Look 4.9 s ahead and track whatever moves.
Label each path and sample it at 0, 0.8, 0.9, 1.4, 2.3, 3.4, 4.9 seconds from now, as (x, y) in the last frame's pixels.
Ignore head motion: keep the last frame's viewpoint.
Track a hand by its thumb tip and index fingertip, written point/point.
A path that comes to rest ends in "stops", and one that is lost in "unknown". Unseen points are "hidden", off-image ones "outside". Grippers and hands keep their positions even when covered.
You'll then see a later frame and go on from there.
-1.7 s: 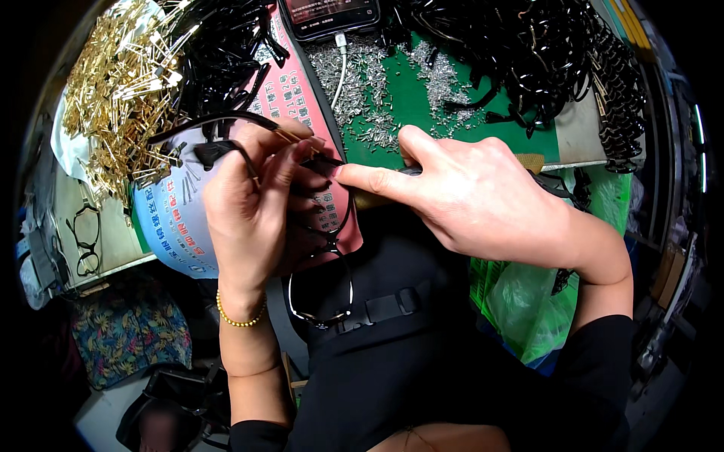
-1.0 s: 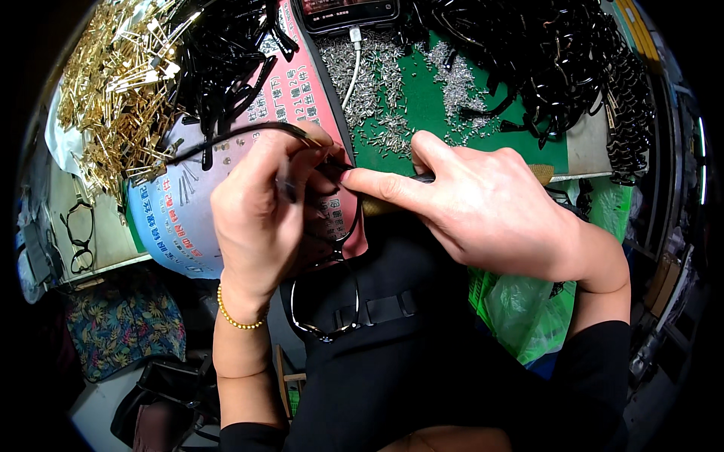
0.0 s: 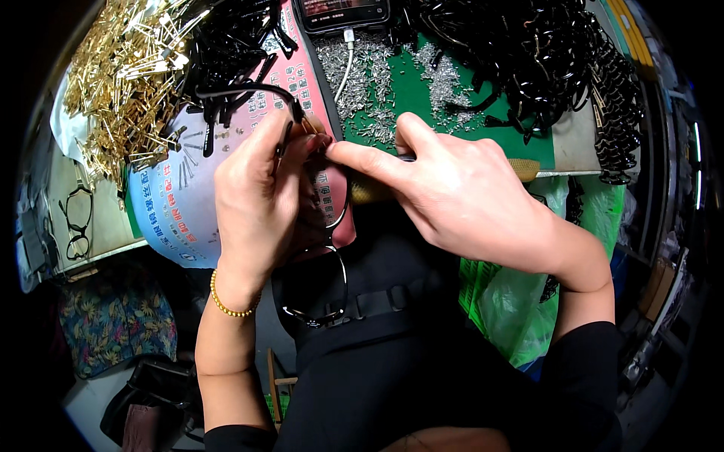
black round eyeglass frame: (328, 235) (331, 236) (332, 230) (296, 151) (280, 109) (278, 110) (70, 224)
black and gold temple arm: (260, 87) (270, 79) (259, 73) (199, 25) (181, 9) (165, 25) hidden
black and gold temple arm: (283, 138) (287, 124) (264, 110) (132, 126) (282, 269) (250, 257) hidden
black electric screwdriver: (407, 159) (431, 154) (431, 156) (473, 155) hidden hidden (425, 176)
left hand: (303, 145)/(302, 136) (307, 140)/(310, 132) (299, 125)/(306, 115) (153, 125)/(171, 96) (305, 213)/(298, 215) (293, 205)/(287, 198) (99, 195)/(97, 199)
right hand: (407, 181)/(345, 148) (377, 164)/(358, 126) (397, 157)/(380, 120) (451, 167)/(424, 133) (432, 192)/(373, 154) (385, 202)/(332, 181) (412, 159)/(391, 158)

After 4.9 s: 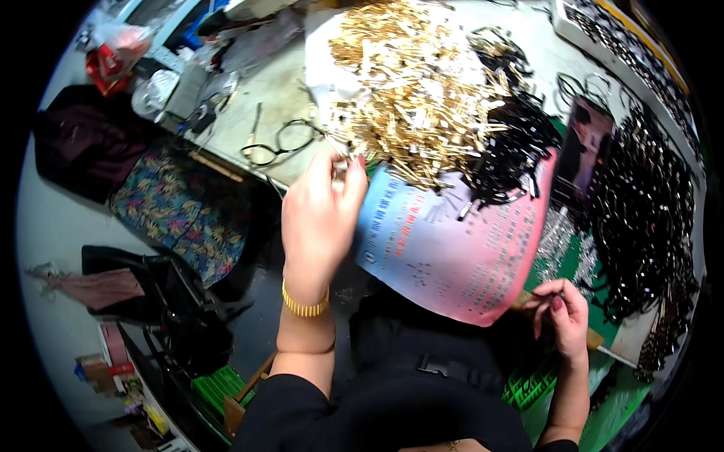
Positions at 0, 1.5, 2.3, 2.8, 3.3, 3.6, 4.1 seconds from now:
black electric screwdriver: (545, 311) (600, 332) (635, 311) (580, 342) (575, 337) (573, 338) (590, 342)
gold metal hinge piece: (339, 169) (486, 224) (509, 273) (546, 328) (528, 322) (528, 328) (524, 294)
black plastic temple arm: hidden hidden hidden (572, 332) (580, 325) (574, 333) (546, 258)
left hand: (360, 167)/(343, 163) (478, 242)/(484, 232) (506, 284)/(516, 273) (540, 331)/(549, 323) (523, 327)/(525, 326) (524, 330)/(526, 330) (525, 300)/(531, 289)
right hand: (547, 297)/(533, 290) (590, 315)/(596, 304) (617, 297)/(624, 290) (559, 333)/(564, 327) (559, 319)/(565, 319) (557, 324)/(556, 319) (569, 330)/(572, 304)

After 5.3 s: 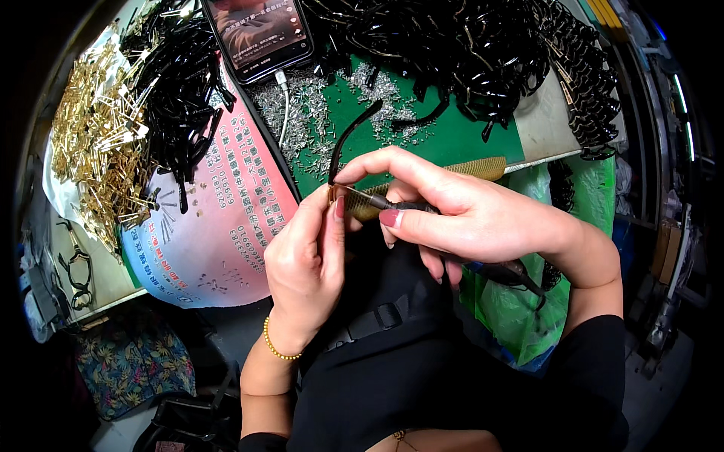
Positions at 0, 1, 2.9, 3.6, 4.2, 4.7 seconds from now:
black electric screwdriver: (447, 232) (242, 159) (467, 163) (471, 169) (443, 206) (460, 196)
gold metal hinge piece: (333, 193) hidden hidden hidden (306, 279) (320, 284)
black plastic temple arm: (343, 136) (103, 258) (72, 251) (84, 272) (303, 316) (328, 321)
gold metal hinge piece: hidden hidden hidden (139, 206) (354, 223) (372, 221)
black plastic temple arm: hidden hidden (468, 148) (464, 156) (440, 176) (451, 168)
left hand: (338, 206)/(338, 182) (115, 246)/(108, 233) (86, 217)/(92, 218) (118, 239)/(120, 222) (335, 244)/(336, 227) (357, 243)/(356, 227)
right hand: (394, 217)/(359, 179) (233, 168)/(218, 154) (428, 169)/(432, 170) (425, 173)/(427, 174) (389, 199)/(389, 195) (407, 188)/(400, 187)

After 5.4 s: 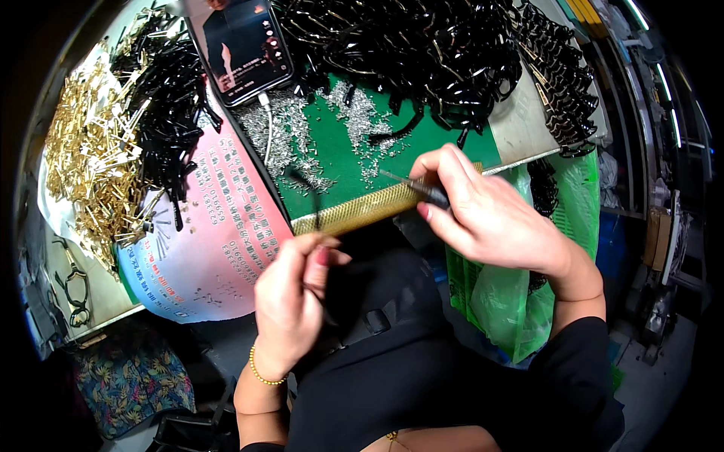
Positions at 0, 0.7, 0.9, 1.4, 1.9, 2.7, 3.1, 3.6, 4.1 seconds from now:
black electric screwdriver: (443, 200) (459, 189) (455, 189) (456, 186) (419, 237) (477, 197) (410, 226) (328, 260) (410, 182)
black plastic temple arm: (325, 313) (278, 253) (294, 233) (308, 225) (285, 257) hidden hidden (199, 280) (274, 258)
gold metal hinge piece: (318, 229) (308, 195) (330, 191) (343, 190) (305, 201) (257, 204) (217, 220) (203, 216) (286, 201)
black plastic temple arm: (310, 190) (275, 136) (311, 126) (332, 127) (295, 137) (227, 162) (173, 187) (169, 180) (293, 154)
black squarish eyeglass frame: hidden hidden hidden hidden hidden hidden hidden (249, 254) (234, 228)
left hand: (330, 249)/(333, 238) (318, 204)/(332, 196) (331, 204)/(344, 205) (345, 204)/(357, 205) (310, 220)/(316, 198) (273, 220)/(276, 198) (225, 232)/(227, 203) (213, 221)/(218, 202) (278, 214)/(292, 204)
right hand: (423, 213)/(415, 175) (431, 192)/(394, 166) (430, 192)/(393, 167) (426, 190)/(390, 166) (380, 227)/(339, 190) (438, 174)/(440, 132) (509, 34)/(526, 28) (313, 272)/(295, 237) (395, 192)/(352, 164)

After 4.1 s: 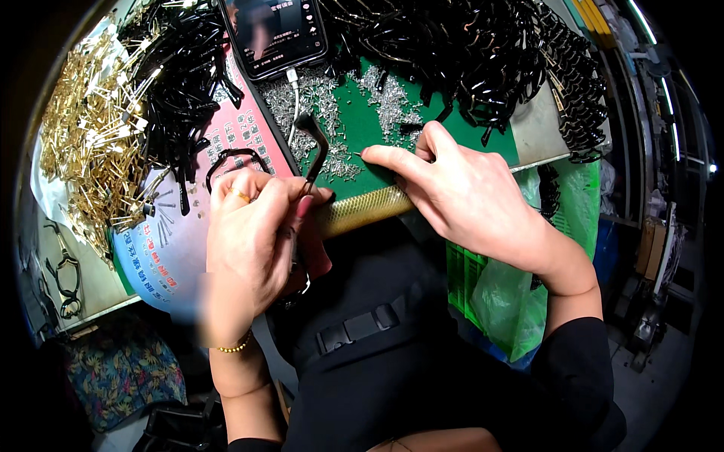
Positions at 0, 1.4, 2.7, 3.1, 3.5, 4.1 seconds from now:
black electric screwdriver: (436, 175) (366, 198) (397, 184) (414, 164) (430, 168) hidden
gold metal hinge piece: hidden hidden hidden hidden (167, 270) (280, 274)
black plastic temple arm: (293, 249) (262, 183) (250, 179) (169, 218) (102, 263) (255, 321)
gold metal hinge piece: (307, 188) (266, 170) (261, 163) (229, 127) (199, 92) (181, 94)
black plastic temple arm: (319, 138) (219, 133) (225, 122) (135, 62) (136, 63) (110, 93)
black squarish eyeglass frame: (255, 215) (289, 284) (295, 282) (248, 183) (248, 183) (241, 170)
left hand: (299, 202)/(314, 191) (261, 203)/(267, 185) (261, 191)/(261, 176) (159, 118)/(162, 86) (132, 266)/(130, 232) (285, 260)/(275, 262)
right hand: (418, 185)/(379, 153) (374, 220)/(307, 209) (334, 203)/(302, 170) (405, 169)/(387, 139) (420, 179)/(373, 144) (389, 227)/(326, 195)

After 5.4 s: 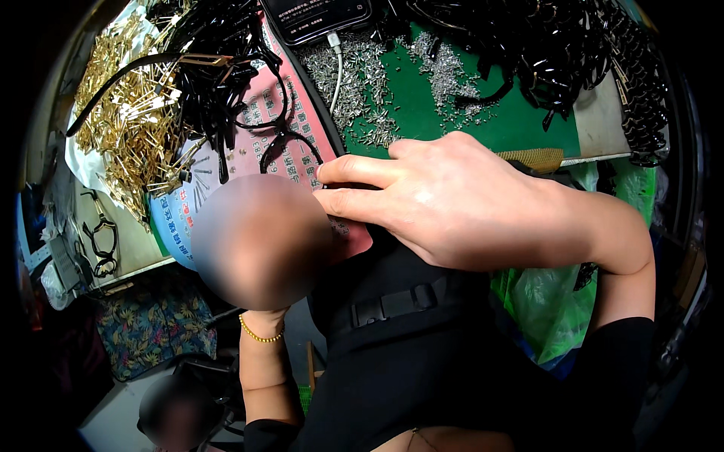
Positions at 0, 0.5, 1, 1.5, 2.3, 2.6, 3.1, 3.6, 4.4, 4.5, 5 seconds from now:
black electric screwdriver: hidden hidden (447, 180) (413, 91) (416, 111) (463, 156) (479, 158) (511, 181) (576, 121) (592, 137) (564, 143)
black plastic temple arm: (122, 73) (145, 68) hidden hidden hidden hidden hidden hidden hidden hidden hidden
black squarish eyeglass frame: (281, 128) (272, 131) (95, 251) (99, 245) stops
pink and blue printed mat: (251, 181) (251, 181) (251, 181) (251, 181) (223, 191) (235, 195) (225, 196) (244, 183) (265, 192) (258, 190) (258, 190)
left hand: (314, 218)/(310, 217) (313, 223)/(307, 218) (109, 216)/(107, 219) (215, 205)/(201, 181) (232, 148)/(223, 125) (292, 145)/(289, 120) (267, 149)/(266, 122) (313, 157)/(311, 132) (399, 209)/(368, 153) (284, 178)/(252, 154) (143, 129)/(134, 116)
right hand: (393, 218)/(351, 195) (382, 200)/(346, 171) (414, 185)/(405, 184) (362, 88)/(328, 53) (321, 123)/(302, 81) (395, 160)/(368, 116) (392, 160)/(352, 116) (438, 173)/(412, 134) (543, 113)/(551, 110) (550, 123)/(563, 126) (526, 135)/(539, 134)

